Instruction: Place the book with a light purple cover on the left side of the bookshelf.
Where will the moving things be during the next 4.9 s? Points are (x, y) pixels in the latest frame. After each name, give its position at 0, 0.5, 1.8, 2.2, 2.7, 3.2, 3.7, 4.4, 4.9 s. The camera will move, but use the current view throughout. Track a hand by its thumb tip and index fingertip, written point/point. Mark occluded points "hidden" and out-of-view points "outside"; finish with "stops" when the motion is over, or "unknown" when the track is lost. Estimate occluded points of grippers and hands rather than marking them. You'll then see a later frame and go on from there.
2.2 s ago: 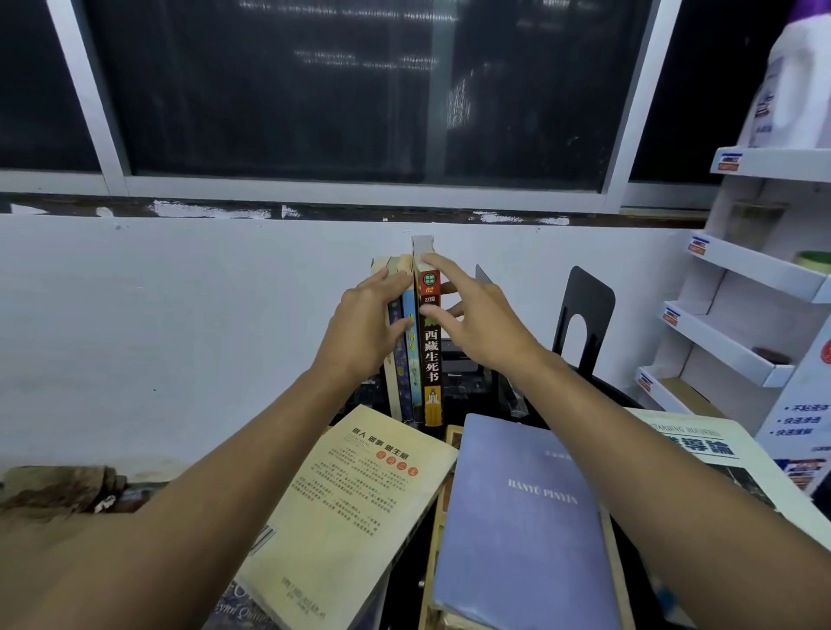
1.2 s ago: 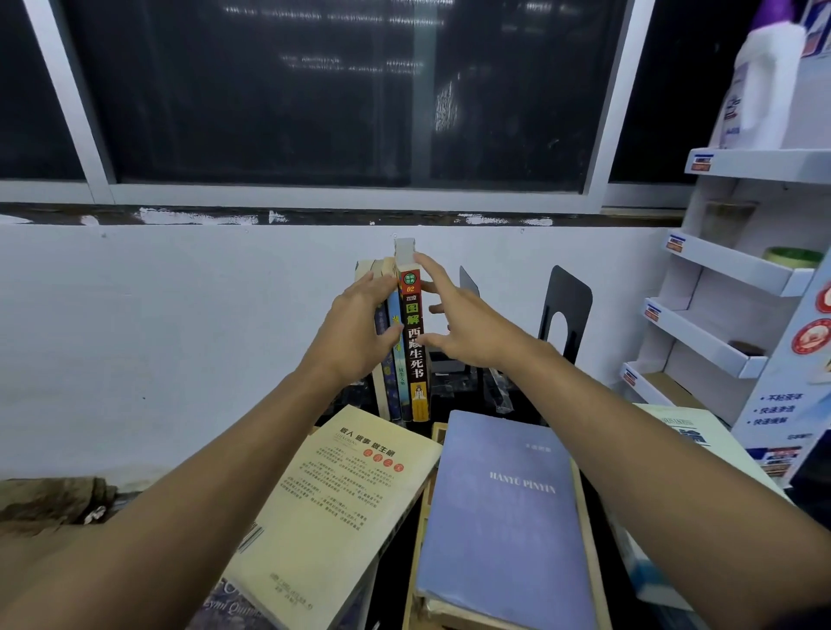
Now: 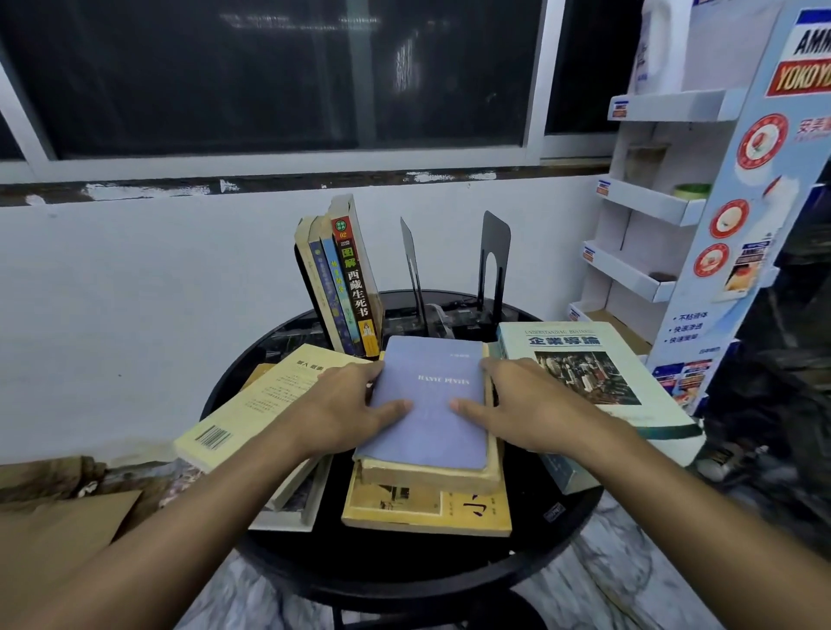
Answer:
light purple book: (428, 401) (432, 395) (416, 345) (414, 349) (423, 361) (467, 367) (484, 358) (480, 329) (421, 275)
left hand: (414, 400)/(398, 386) (421, 390)/(393, 371) (389, 357)/(342, 280) (396, 369)/(357, 291) (425, 415)/(391, 306) (463, 420)/(439, 325) (501, 405)/(462, 312) (407, 298)/(387, 238) (354, 260)/(338, 209)
right hand: (454, 401)/(487, 395) (446, 386)/(450, 361) (439, 357)/(486, 258) (441, 362)/(469, 284) (424, 365)/(447, 304) (465, 368)/(477, 300) (467, 313)/(514, 323) (481, 275)/(522, 291) (416, 222)/(451, 237)

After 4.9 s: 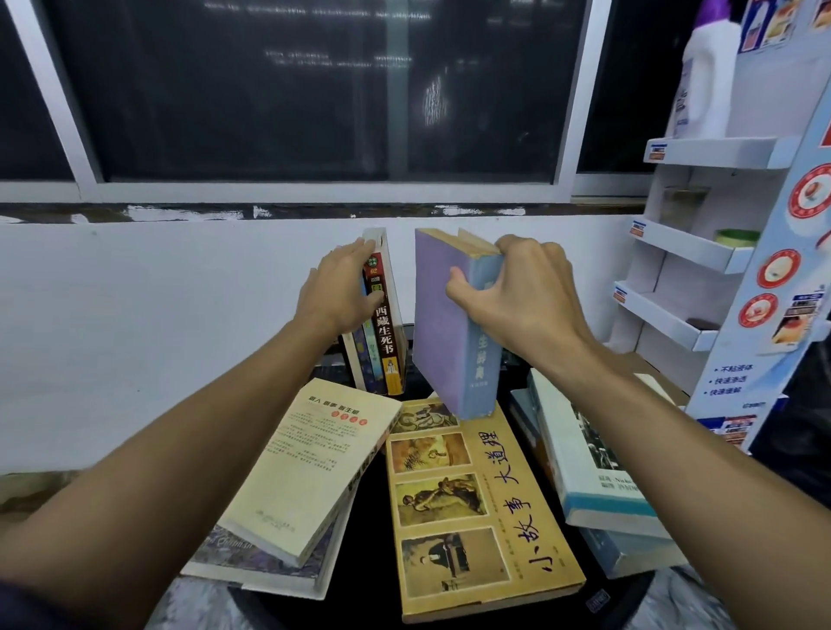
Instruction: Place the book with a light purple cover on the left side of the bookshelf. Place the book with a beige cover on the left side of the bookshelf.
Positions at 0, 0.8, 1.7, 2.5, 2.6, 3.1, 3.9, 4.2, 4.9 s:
light purple book: (457, 322) (399, 304) (400, 321) (393, 321) (394, 321) (382, 338) stops
left hand: (384, 296)/(371, 244) (372, 290)/(367, 245) (369, 291)/(363, 244) (369, 292)/(361, 244) (370, 294)/(362, 244) (349, 369)/(336, 306) (306, 444)/(276, 445) (306, 443)/(291, 443) (309, 432)/(284, 428)
right hand: (455, 267)/(491, 284) (408, 269)/(434, 276) (386, 295)/(414, 281) (405, 309)/(400, 274) (405, 309)/(402, 270) (391, 358)/(413, 316) (361, 438)/(374, 422) (366, 433)/(376, 423) (360, 398)/(383, 389)

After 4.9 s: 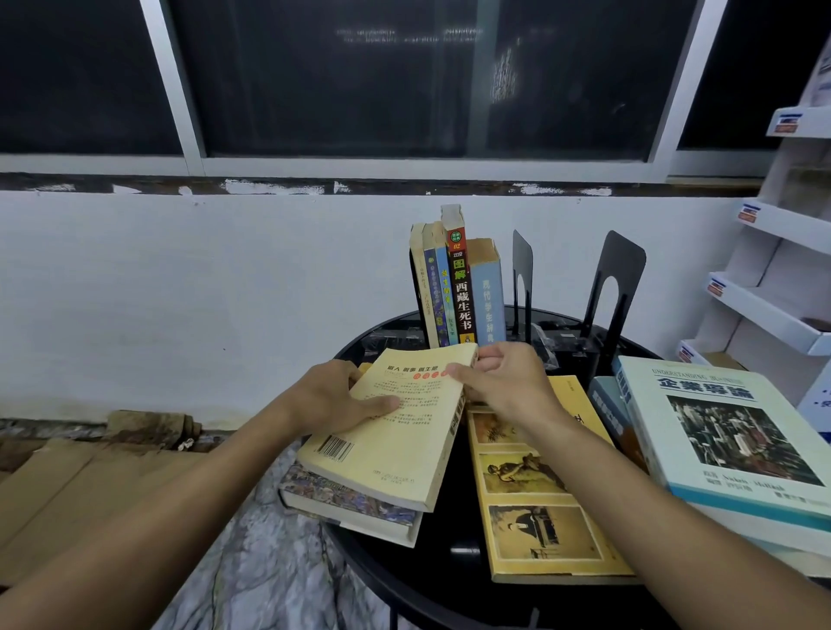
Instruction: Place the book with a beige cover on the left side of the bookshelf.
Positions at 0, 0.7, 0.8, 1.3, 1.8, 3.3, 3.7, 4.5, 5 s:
beige book: (392, 422) (439, 361) (452, 353) (520, 321) (555, 308) (512, 293) stops
left hand: (398, 395)/(372, 390) (442, 351)/(437, 338) (453, 339)/(445, 320) (479, 276)/(467, 215) (464, 266)/(470, 232) (451, 260)/(464, 235) (452, 261)/(463, 234) (452, 260)/(465, 233) (461, 262)/(467, 230)
right hand: (448, 368)/(468, 362) (474, 293)/(502, 289) (485, 281)/(516, 276) (527, 250)/(559, 241) (560, 239)/(594, 231) (510, 269)/(526, 267) (509, 272)/(514, 236) (514, 297)/(504, 240) (515, 300)/(506, 236)

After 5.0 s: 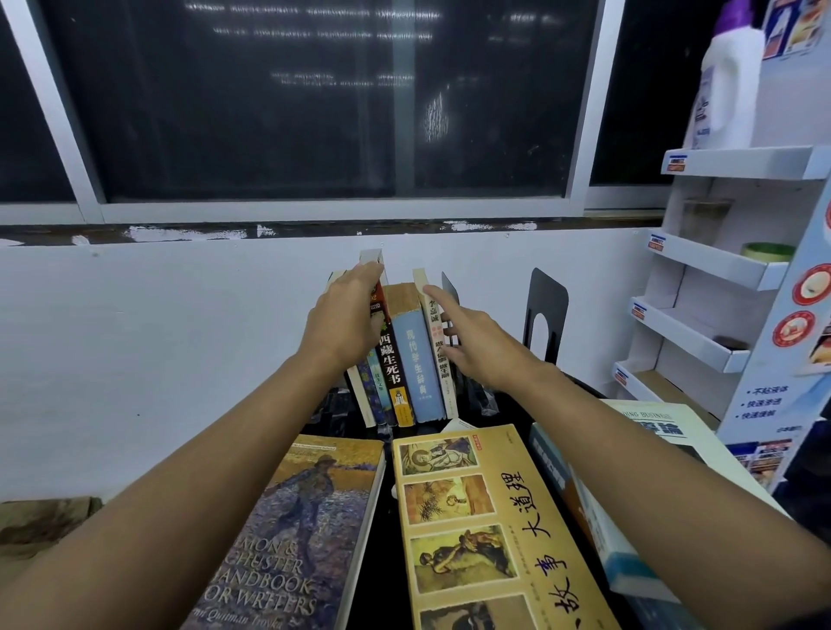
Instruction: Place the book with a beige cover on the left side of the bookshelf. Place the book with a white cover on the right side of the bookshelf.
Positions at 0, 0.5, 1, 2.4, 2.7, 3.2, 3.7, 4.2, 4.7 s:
white book with teal stripe: (675, 474) (675, 474) (675, 474) (697, 485) (711, 448) (704, 404) (684, 399) (718, 416) (770, 441)
left hand: (382, 314)/(386, 280) (423, 342)/(411, 283) (572, 426)/(538, 382) (618, 419)/(591, 392) (606, 379)/(614, 337) (604, 357)/(602, 282) (620, 397)/(617, 336) (656, 421)/(644, 353) (767, 490)/(738, 373)
right hand: (445, 349)/(428, 283) (495, 369)/(494, 315) (656, 434)/(660, 389) (706, 428)/(694, 394) (726, 386)/(726, 341) (727, 356)/(754, 306) (695, 361)/(773, 297) (656, 369)/(696, 312) (734, 355)/(793, 338)

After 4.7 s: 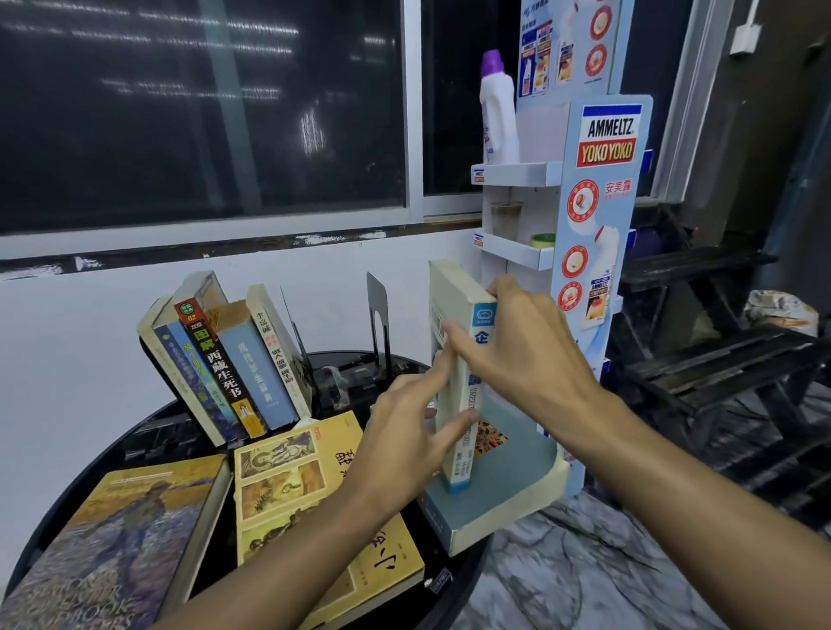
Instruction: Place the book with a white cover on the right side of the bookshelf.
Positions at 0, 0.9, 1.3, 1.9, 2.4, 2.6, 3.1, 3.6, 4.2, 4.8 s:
white book with teal stripe: (457, 374) (382, 341) (328, 330) (310, 324) (311, 333) (311, 334) (298, 337) stops
left hand: (479, 410)/(456, 332) (324, 345)/(305, 286) (270, 337)/(255, 304) (263, 341)/(256, 328) (258, 340)/(257, 315) (259, 339)/(257, 312) (259, 339)/(256, 310) (258, 340)/(254, 309) (267, 348)/(256, 313) (263, 495)/(257, 472)
right hand: (446, 320)/(483, 302) (385, 274)/(418, 261) (331, 273)/(357, 259) (310, 279)/(333, 277) (309, 292)/(331, 291) (307, 292)/(330, 292) (289, 298)/(288, 276) (301, 333)/(284, 280) (299, 351)/(302, 281) (334, 471)/(347, 451)

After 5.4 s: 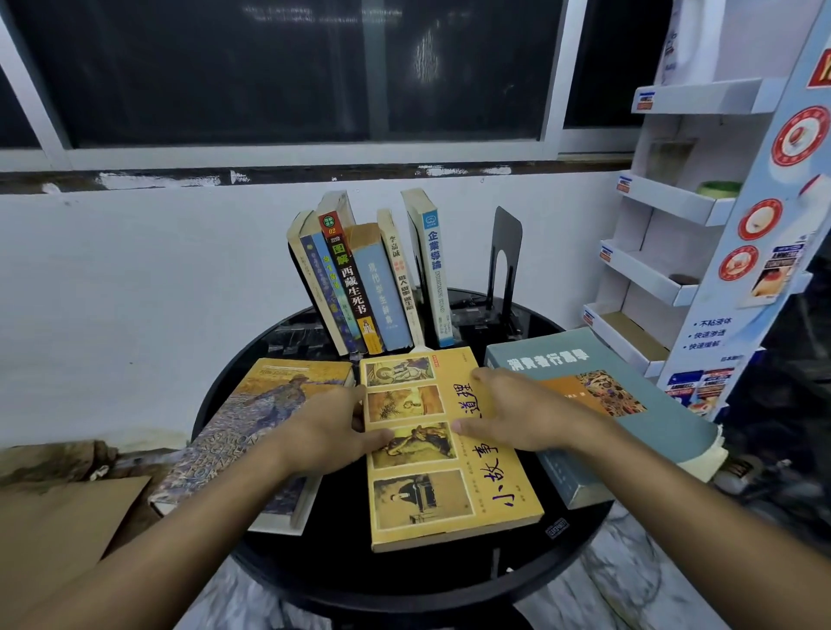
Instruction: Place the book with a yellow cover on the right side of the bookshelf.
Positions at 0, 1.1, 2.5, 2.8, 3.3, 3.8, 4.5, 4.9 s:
yellow book with four pictures: (438, 442) (420, 334) (450, 356) (459, 356) (476, 349) (486, 305) (471, 266) (456, 256)
left hand: (395, 432)/(388, 406) (354, 314)/(360, 271) (450, 351)/(435, 276) (477, 376)/(461, 286) (490, 362)/(470, 284) (440, 278)/(428, 215) (433, 242)/(433, 214) (434, 241)/(434, 212)
right hand: (453, 424)/(468, 390) (468, 296)/(476, 274) (417, 259)/(449, 274) (452, 260)/(479, 277) (481, 243)/(510, 268) (503, 192)/(536, 220) (471, 174)/(492, 189) (458, 192)/(475, 198)

